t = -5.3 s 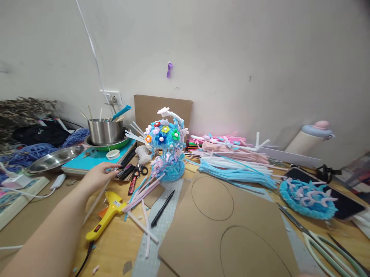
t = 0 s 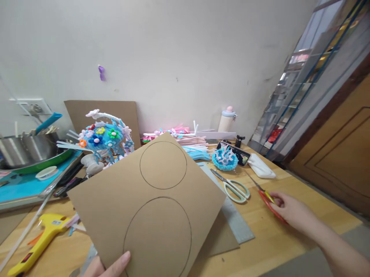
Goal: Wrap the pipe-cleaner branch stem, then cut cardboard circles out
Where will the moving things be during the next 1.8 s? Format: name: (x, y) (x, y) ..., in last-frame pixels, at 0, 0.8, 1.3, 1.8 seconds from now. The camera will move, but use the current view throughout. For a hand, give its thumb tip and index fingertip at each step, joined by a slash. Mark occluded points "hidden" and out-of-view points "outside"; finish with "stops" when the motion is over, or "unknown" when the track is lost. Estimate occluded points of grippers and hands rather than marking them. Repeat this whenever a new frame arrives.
cardboard sheet with two drawn circles: hidden (166, 214) (158, 182) (146, 190)
red and yellow handled scissors: (267, 198) (248, 202) (247, 229) (249, 274)
right hand: (267, 203)/(267, 200) (234, 210)/(235, 204) (233, 237)/(233, 227) outside

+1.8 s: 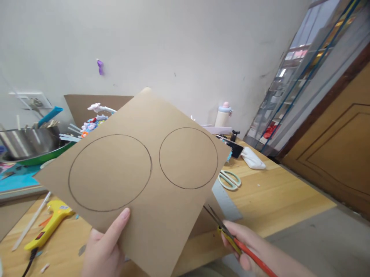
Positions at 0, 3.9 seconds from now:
red and yellow handled scissors: (231, 239) (197, 227)
right hand: (234, 255)/(225, 244) (188, 218)/(192, 238)

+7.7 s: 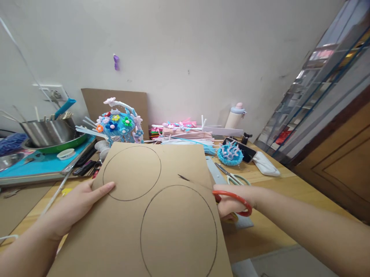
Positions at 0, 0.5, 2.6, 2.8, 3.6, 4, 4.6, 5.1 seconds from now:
cardboard sheet with two drawn circles: (149, 209) (151, 210) hidden hidden (184, 160) (196, 177) (166, 163) (183, 181)
red and yellow handled scissors: (221, 197) (221, 197) (204, 239) (226, 235) (258, 207) (251, 222) (237, 227) (226, 231)
right hand: (218, 217)/(228, 220) (219, 213)/(229, 218) (200, 256)/(196, 249) (229, 257)/(218, 247) (234, 194)/(244, 196) (225, 206)/(226, 201) unknown

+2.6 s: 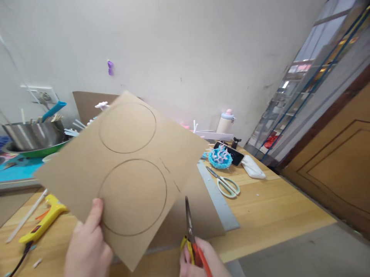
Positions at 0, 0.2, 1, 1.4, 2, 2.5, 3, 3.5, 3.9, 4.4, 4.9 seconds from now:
cardboard sheet with two drawn circles: hidden hidden (176, 165) (187, 182) (158, 167) (173, 184) (172, 187) (173, 193) (176, 197) (174, 202) (171, 205)
red and yellow handled scissors: (192, 242) (212, 237) (242, 208) (234, 223) (221, 229) (211, 233) (205, 237) (209, 243) (201, 236) (201, 230) (196, 229)
right hand: (186, 260)/(184, 254) (213, 258)/(205, 250) (220, 197)/(230, 199) (210, 209)/(212, 204) unknown

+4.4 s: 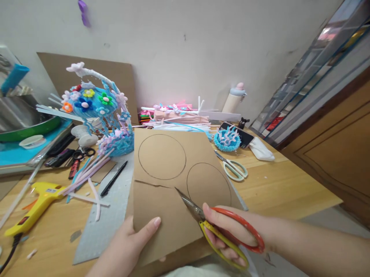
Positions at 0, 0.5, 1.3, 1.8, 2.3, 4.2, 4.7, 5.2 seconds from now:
cardboard sheet with two drawn circles: (179, 191) (176, 195) (171, 195) (197, 171) (197, 171) hidden hidden (132, 180)
red and yellow handled scissors: (213, 222) (205, 218) (209, 215) (199, 201) (249, 176) hidden (242, 214) (243, 235)
small plain cardboard offcut: hidden hidden hidden (145, 219) (148, 193) hidden hidden hidden
left hand: (161, 213)/(159, 207) (159, 212)/(160, 207) (153, 215)/(154, 211) (143, 214)/(141, 213) (153, 203)/(145, 184) unknown
right hand: (201, 202)/(217, 242) (192, 206)/(213, 234) (198, 206)/(220, 236) (192, 184)/(201, 215) (236, 172)/(242, 174) unknown

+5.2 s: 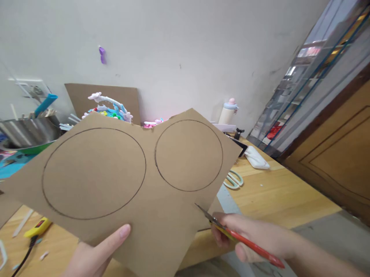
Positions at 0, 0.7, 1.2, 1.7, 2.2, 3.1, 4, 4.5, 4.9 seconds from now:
cardboard sheet with two drawn circles: (136, 185) (128, 183) (138, 185) (150, 193) (146, 195) (149, 192) (159, 199) (179, 163) (137, 179)
red and yellow handled scissors: (228, 232) (218, 227) (212, 232) (212, 235) (214, 239) (208, 235) (259, 188) (240, 181) (217, 223)
left hand: (126, 222)/(117, 199) (121, 220)/(117, 196) (121, 214)/(124, 192) (130, 223)/(131, 203) (129, 228)/(130, 213) (129, 217)/(137, 196) (131, 189)/(134, 179) (130, 183)/(120, 167) (108, 201)/(105, 195)
right hand: (232, 259)/(225, 248) (212, 242)/(221, 239) (202, 246)/(222, 242) (201, 251)/(215, 257) (206, 265)/(211, 259) (191, 235)/(216, 262) (232, 196)/(233, 190) (221, 167)/(232, 177) (216, 228)/(203, 228)

